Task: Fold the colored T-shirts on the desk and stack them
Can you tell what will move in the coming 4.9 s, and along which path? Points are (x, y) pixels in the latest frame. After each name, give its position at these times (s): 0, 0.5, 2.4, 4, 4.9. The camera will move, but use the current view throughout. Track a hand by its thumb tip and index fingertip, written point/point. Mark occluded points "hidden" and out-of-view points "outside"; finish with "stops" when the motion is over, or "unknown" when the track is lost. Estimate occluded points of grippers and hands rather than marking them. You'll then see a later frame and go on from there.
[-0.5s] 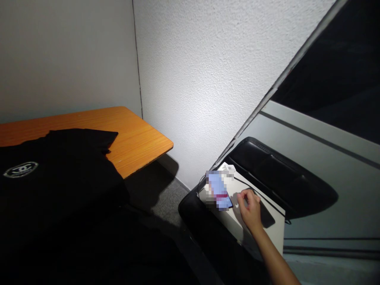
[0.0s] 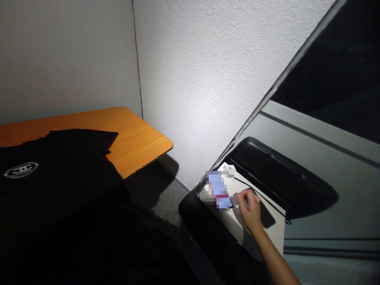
black T-shirt with white logo: (53, 186) (53, 186) (67, 185) outside (34, 194)
right hand: (240, 196)/(241, 200) (139, 165)/(138, 163) (101, 121)/(106, 123) outside outside

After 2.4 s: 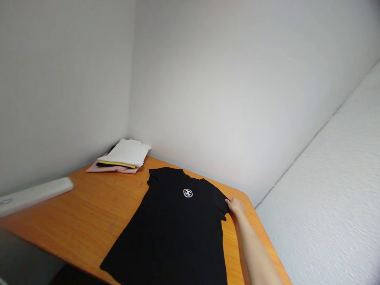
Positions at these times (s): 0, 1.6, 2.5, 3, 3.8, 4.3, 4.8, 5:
black T-shirt with white logo: (176, 230) (158, 225) (167, 223) (167, 206) (169, 212) (167, 215) (170, 216) (169, 220)
right hand: (227, 200)/(229, 204) (170, 175)/(169, 174) (164, 188)/(171, 179) (157, 188)/(168, 179) (134, 213)/(152, 192) (173, 171)/(174, 177) (178, 173)/(178, 173) (176, 173)/(178, 172)

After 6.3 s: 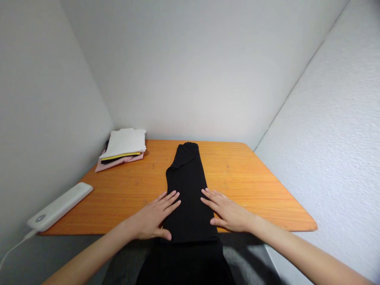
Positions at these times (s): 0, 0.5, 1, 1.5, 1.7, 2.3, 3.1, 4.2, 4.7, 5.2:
black T-shirt with white logo: (190, 194) (187, 201) (192, 201) (189, 189) (190, 186) (189, 186) (215, 180) (247, 180) (260, 188) (272, 187)
left hand: (172, 242)/(183, 204) (167, 235)/(182, 230) (169, 222)/(170, 219) (180, 166)/(176, 158) (185, 181)/(189, 173) (188, 193)/(188, 180) (248, 228)/(239, 196) (284, 230)/(285, 214) (248, 227)/(249, 206) (155, 211)/(156, 193)
right hand: (211, 225)/(202, 201) (224, 241)/(209, 230) (232, 224)/(229, 226) (205, 168)/(208, 163) (194, 185)/(199, 173) (197, 193)/(206, 179) (248, 188)/(254, 187) (298, 201)/(308, 208) (271, 192)/(278, 187) (183, 154)/(186, 145)

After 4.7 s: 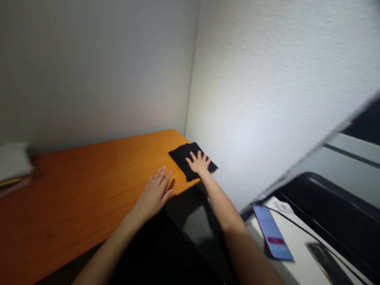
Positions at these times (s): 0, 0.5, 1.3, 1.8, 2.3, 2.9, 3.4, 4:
white T-shirt: (13, 161) (13, 161) outside (123, 217) (112, 231) (99, 230) (114, 217) (118, 149)
left hand: (172, 191)/(171, 175) (61, 237)/(56, 216) (67, 233)/(62, 221) (4, 259)/outside outside (23, 280)/(43, 248) outside unknown
right hand: (188, 159)/(194, 154) (98, 155)/(102, 145) outside (96, 192)/(99, 193) (83, 214)/(78, 212) (20, 274)/(33, 258) (95, 227)/(111, 225) (180, 103)/(167, 89)

